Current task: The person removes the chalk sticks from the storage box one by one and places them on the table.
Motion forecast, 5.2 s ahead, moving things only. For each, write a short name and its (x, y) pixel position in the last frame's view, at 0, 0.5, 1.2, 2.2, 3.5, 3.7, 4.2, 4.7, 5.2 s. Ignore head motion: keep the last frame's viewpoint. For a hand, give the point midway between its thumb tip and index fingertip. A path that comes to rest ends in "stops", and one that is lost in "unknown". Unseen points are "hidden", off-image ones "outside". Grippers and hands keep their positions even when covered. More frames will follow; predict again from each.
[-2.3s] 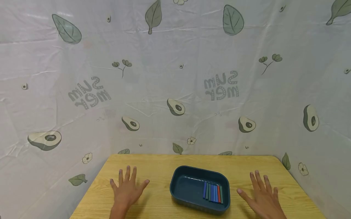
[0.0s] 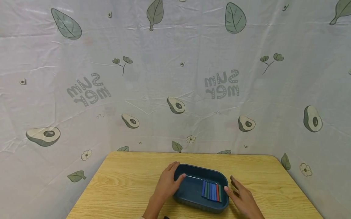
blue chalk stick: (203, 188) (203, 188) (203, 188) (203, 188) (205, 185) (204, 185) (203, 184) (200, 178) (193, 172)
left hand: (185, 168) (191, 171) (197, 173) (204, 179) (208, 181) (208, 182) (207, 180) (204, 174) (196, 169)

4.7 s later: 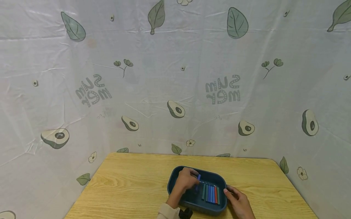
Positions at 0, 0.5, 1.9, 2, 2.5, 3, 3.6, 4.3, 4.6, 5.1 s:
blue chalk stick: (198, 183) (190, 177) (169, 173) (167, 173) (161, 174) (155, 176) (152, 183) (150, 186) stops
left hand: (202, 179) (194, 174) (172, 169) (171, 169) (165, 170) (158, 172) (156, 179) (154, 181) stops

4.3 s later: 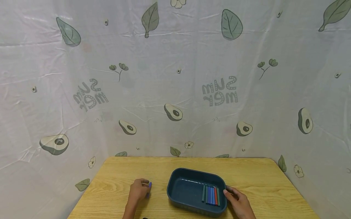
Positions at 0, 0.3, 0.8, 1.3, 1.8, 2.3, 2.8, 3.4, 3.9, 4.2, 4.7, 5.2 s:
left hand: (153, 185) (152, 186) (152, 186) (153, 183) (159, 177) (166, 173) (174, 170) (184, 172) (191, 175) (193, 177) (201, 182) (205, 185)

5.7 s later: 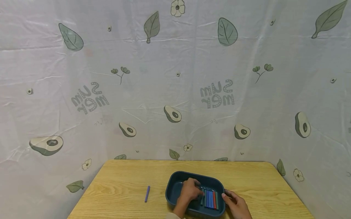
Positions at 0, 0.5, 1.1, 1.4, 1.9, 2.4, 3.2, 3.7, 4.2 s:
dark green chalk stick: (202, 196) (203, 197) (202, 197) (201, 196) (200, 193) (193, 188) (178, 180) (168, 182) (158, 184)
left hand: (205, 189) (206, 192) (206, 193) (206, 191) (203, 188) (197, 183) (181, 176) (171, 177) (162, 180)

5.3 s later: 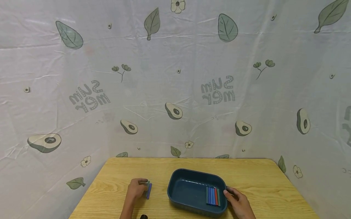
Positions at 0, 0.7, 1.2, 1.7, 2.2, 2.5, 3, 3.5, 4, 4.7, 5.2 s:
left hand: (150, 185) (149, 186) (151, 181) (160, 175) (169, 170) (176, 170) (186, 172) (195, 175) (205, 181) (210, 190) (211, 192)

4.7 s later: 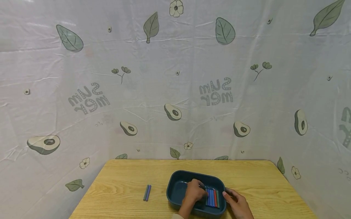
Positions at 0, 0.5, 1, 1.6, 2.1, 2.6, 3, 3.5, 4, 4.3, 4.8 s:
teal chalk stick: (207, 196) (207, 196) (207, 195) (206, 194) (203, 189) (198, 186) (195, 185) (189, 181) (180, 178) (175, 176) (165, 177)
left hand: (210, 191) (210, 193) (210, 193) (209, 191) (207, 186) (202, 184) (198, 181) (192, 178) (183, 174) (179, 172) (168, 174)

